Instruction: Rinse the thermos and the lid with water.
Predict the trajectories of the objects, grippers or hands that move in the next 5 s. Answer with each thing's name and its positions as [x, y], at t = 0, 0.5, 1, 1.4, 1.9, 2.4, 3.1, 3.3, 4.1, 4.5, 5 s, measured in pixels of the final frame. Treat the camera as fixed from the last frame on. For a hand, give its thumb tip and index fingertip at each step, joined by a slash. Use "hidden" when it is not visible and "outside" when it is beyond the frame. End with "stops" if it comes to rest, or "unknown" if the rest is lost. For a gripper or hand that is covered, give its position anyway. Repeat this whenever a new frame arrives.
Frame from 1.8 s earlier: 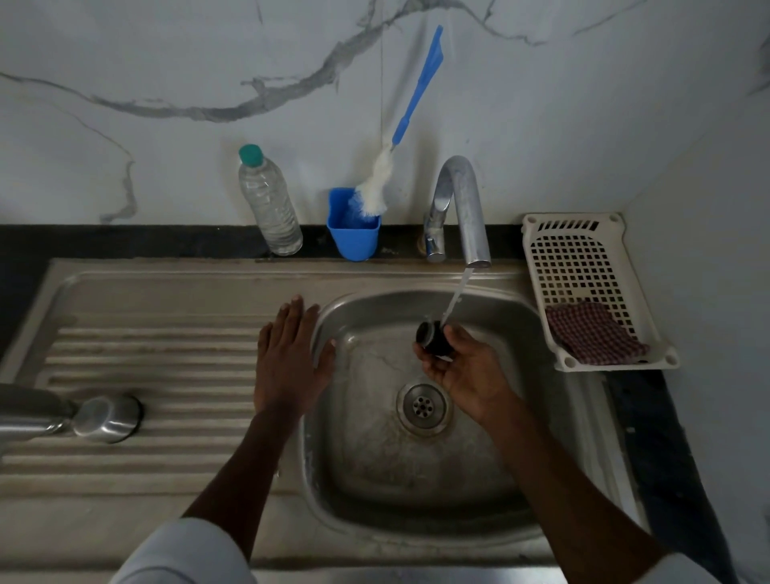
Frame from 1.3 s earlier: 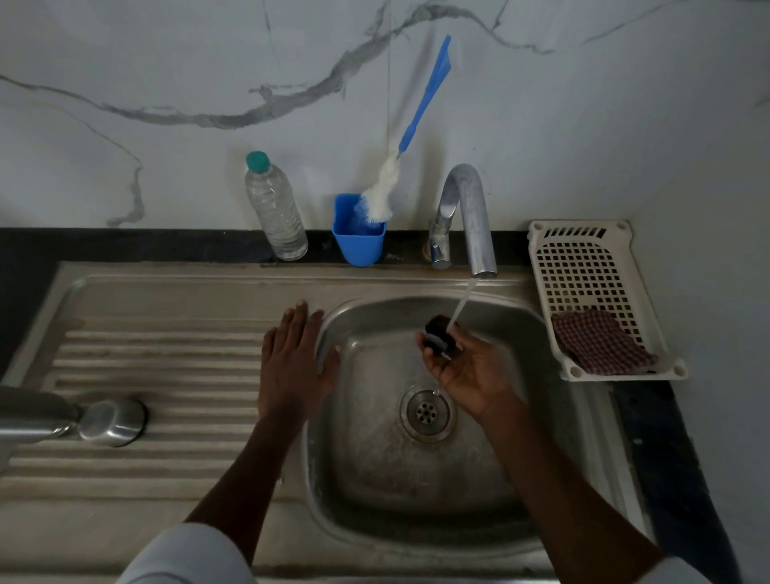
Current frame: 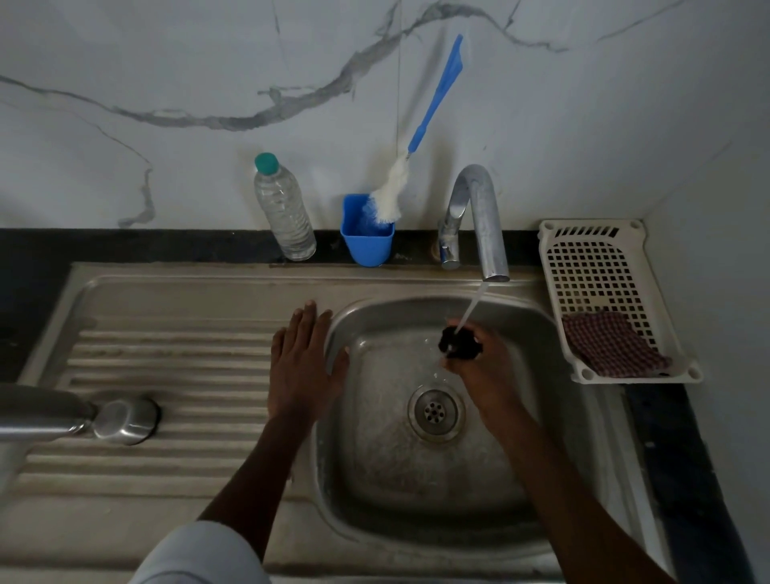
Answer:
black thermos stopper lid: [460, 343] [458, 330] [450, 332] [464, 326] [458, 325] [471, 319] [455, 412] [461, 409] [461, 418] [455, 424] [457, 441]
left hand: [343, 348]/[322, 313] [344, 347]/[323, 312] [344, 347]/[323, 312] [343, 349]/[323, 312] [363, 322]/[352, 304] [427, 221]/[455, 240] [339, 377]/[349, 371] [318, 420]/[304, 396] [326, 427]/[307, 400] stops
right hand: [440, 363]/[449, 324] [439, 350]/[451, 316] [446, 331]/[446, 319] [447, 340]/[458, 313] [449, 332]/[456, 311] [453, 335]/[464, 308] [435, 418]/[451, 399] [436, 420]/[447, 395] [450, 414]/[459, 396] [434, 437]/[442, 413] [450, 417]/[440, 418]

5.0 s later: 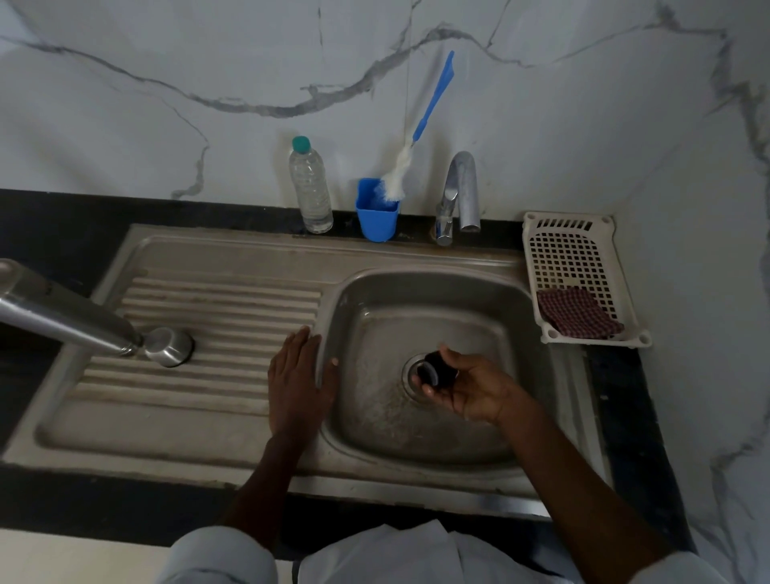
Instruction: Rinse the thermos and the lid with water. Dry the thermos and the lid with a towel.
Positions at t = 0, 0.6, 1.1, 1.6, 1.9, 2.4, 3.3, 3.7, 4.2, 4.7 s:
black thermos stopper lid: [437, 371] [443, 314] [424, 323] [355, 337] [239, 345] [216, 349] stops
left hand: [330, 361]/[316, 342] [330, 362]/[314, 342] [332, 364]/[314, 342] [251, 373]/[251, 357] [167, 403]/[169, 387] [150, 405]/[154, 387] [183, 367]/[194, 365] [323, 338]/[323, 304] [509, 302]/[505, 307] [547, 278]/[578, 292]
right hand: [432, 350]/[425, 358] [451, 284]/[418, 303] [429, 294]/[403, 315] [326, 351]/[344, 320] [222, 366]/[231, 328] [203, 373]/[208, 334] [271, 364]/[283, 331] [380, 342]/[386, 315] [549, 325]/[548, 304] [573, 313]/[613, 308]

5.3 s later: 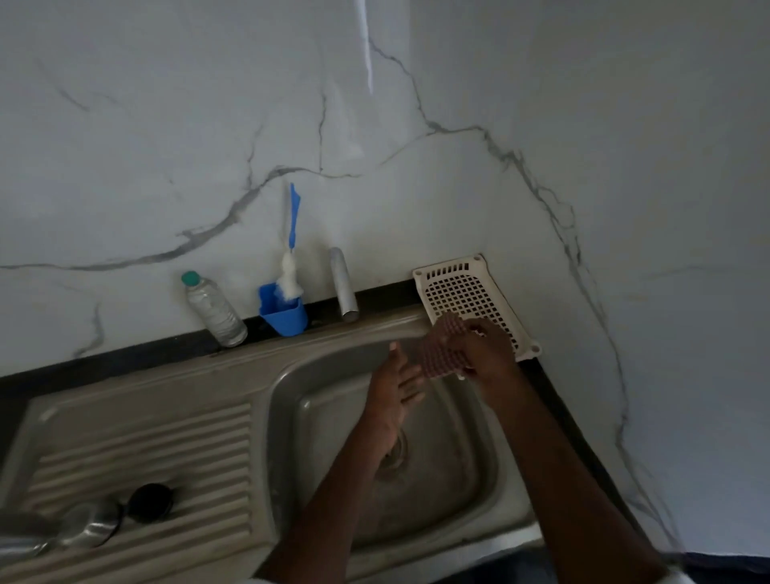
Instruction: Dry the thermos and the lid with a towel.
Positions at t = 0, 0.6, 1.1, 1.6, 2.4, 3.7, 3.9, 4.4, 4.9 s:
stainless steel thermos: [22, 537] [22, 537] [22, 537] [22, 537] [22, 537] [221, 444] [200, 411] [193, 402] [204, 413]
red checkered towel: [443, 349] [263, 450] [198, 459] [106, 469] [40, 516] [124, 378] [125, 393] [143, 344] [118, 350]
left hand: [396, 347]/[414, 358] [245, 461]/[264, 431] [143, 462]/[174, 452] [76, 489]/[54, 464] outside [127, 400]/[185, 377] [98, 394]/[169, 375] [91, 386]/[164, 365] [109, 386]/[169, 364]
right hand: [450, 341]/[455, 328] [276, 442]/[300, 418] [210, 436]/[196, 434] [124, 454]/[100, 470] [25, 514]/[8, 507] [96, 394]/[116, 344] [80, 437]/[86, 373] [87, 368]/[127, 316] [89, 370]/[90, 318]

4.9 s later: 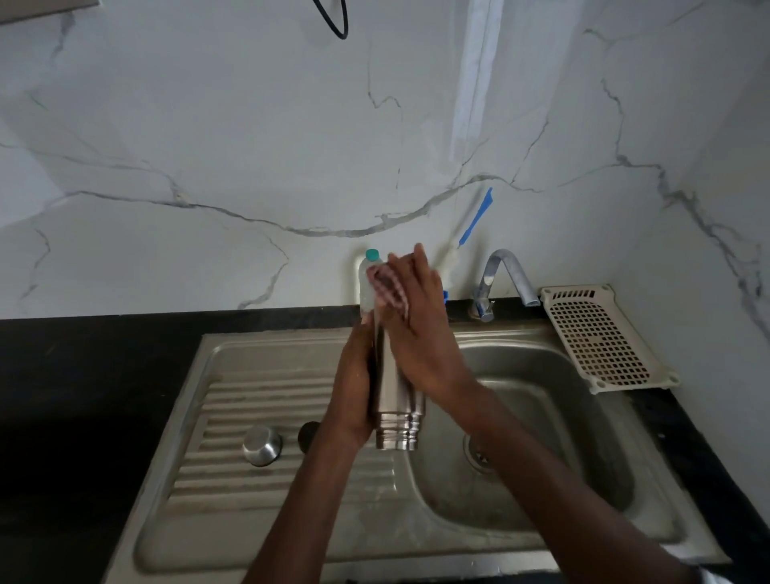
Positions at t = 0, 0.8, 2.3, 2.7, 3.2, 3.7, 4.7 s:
stainless steel thermos: [392, 365] [384, 351] [372, 339] [378, 347] [397, 352] [395, 350] [378, 356]
red checkered towel: [389, 287] [398, 293] [388, 338] [410, 336] [422, 296] [416, 288] [396, 344]
left hand: [373, 315]/[399, 311] [351, 307]/[391, 309] [347, 297]/[399, 297] [364, 289]/[397, 305] [366, 290]/[412, 298] [363, 291]/[406, 294] [360, 302]/[377, 319]
right hand: [385, 294]/[389, 255] [380, 308]/[384, 279] [380, 359]/[380, 302] [393, 347]/[404, 306] [397, 317]/[409, 275] [396, 295]/[407, 265] [382, 359]/[394, 309]

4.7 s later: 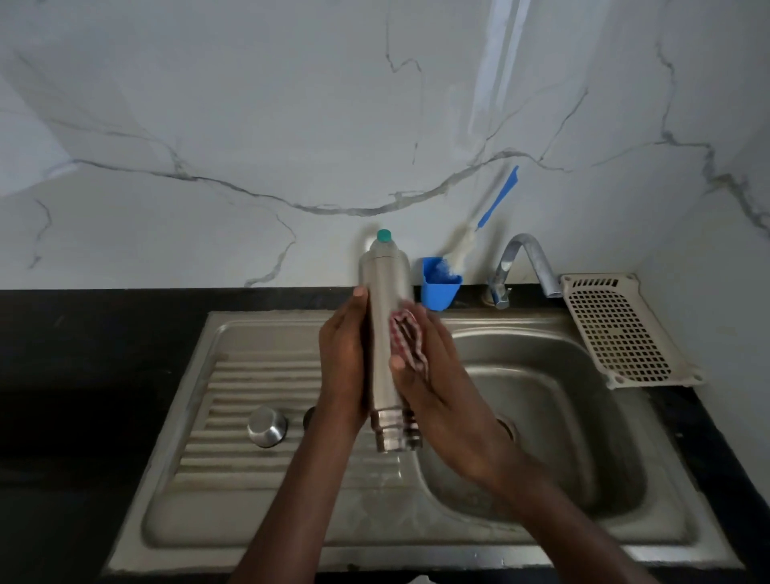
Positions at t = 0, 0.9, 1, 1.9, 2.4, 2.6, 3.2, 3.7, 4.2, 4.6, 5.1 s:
stainless steel thermos: [387, 347] [381, 326] [387, 336] [368, 324] [382, 310] [389, 309] [401, 308] [390, 321] [409, 373] [364, 326] [339, 334]
red checkered towel: [408, 340] [429, 361] [447, 350] [454, 350] [459, 354] [470, 341] [465, 358] [448, 391] [415, 270] [388, 377] [378, 343]
left hand: [369, 290]/[387, 307] [375, 275]/[375, 299] [376, 278]/[379, 302] [344, 276]/[368, 284] [384, 265]/[392, 274] [377, 274]/[392, 275] [372, 281]/[395, 281] [369, 273]/[398, 286] [395, 307]/[433, 303] [343, 284]/[365, 289] [307, 279]/[347, 281]
right hand: [392, 356]/[406, 301] [434, 358]/[419, 339] [445, 344]/[425, 339] [434, 348]/[418, 345] [428, 363]/[435, 334] [445, 341]/[442, 332] [437, 371]/[448, 335] [456, 363]/[432, 357] [405, 279]/[419, 233] [377, 393]/[380, 331] [357, 364]/[368, 312]

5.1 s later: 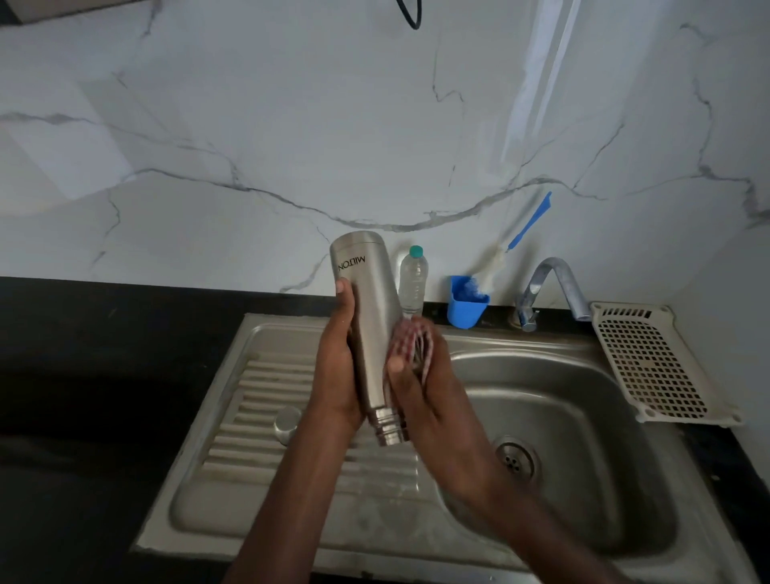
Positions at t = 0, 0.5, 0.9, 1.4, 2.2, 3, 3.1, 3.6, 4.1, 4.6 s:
stainless steel thermos: [374, 336] [395, 345] [405, 378] [371, 355] [397, 355] [370, 371] [380, 374] [394, 344] [409, 354] [393, 355]
red checkered towel: [413, 346] [421, 300] [416, 278] [389, 380] [418, 275] [403, 304] [397, 313] [430, 292] [425, 267] [423, 282]
left hand: [351, 282]/[385, 289] [364, 283]/[403, 289] [367, 314]/[411, 319] [360, 305]/[399, 322] [440, 390]/[401, 316] [421, 395]/[387, 319] [427, 405]/[401, 318] [386, 298]/[377, 303] [363, 294]/[418, 295] [358, 297]/[396, 300]
right hand: [393, 362]/[404, 317] [405, 304]/[406, 284] [406, 282]/[413, 254] [381, 387]/[391, 333] [409, 273]/[406, 294] [379, 315]/[373, 287] [382, 320]/[384, 310] [407, 297]/[399, 276] [410, 261]/[406, 262] [405, 285]/[401, 273]

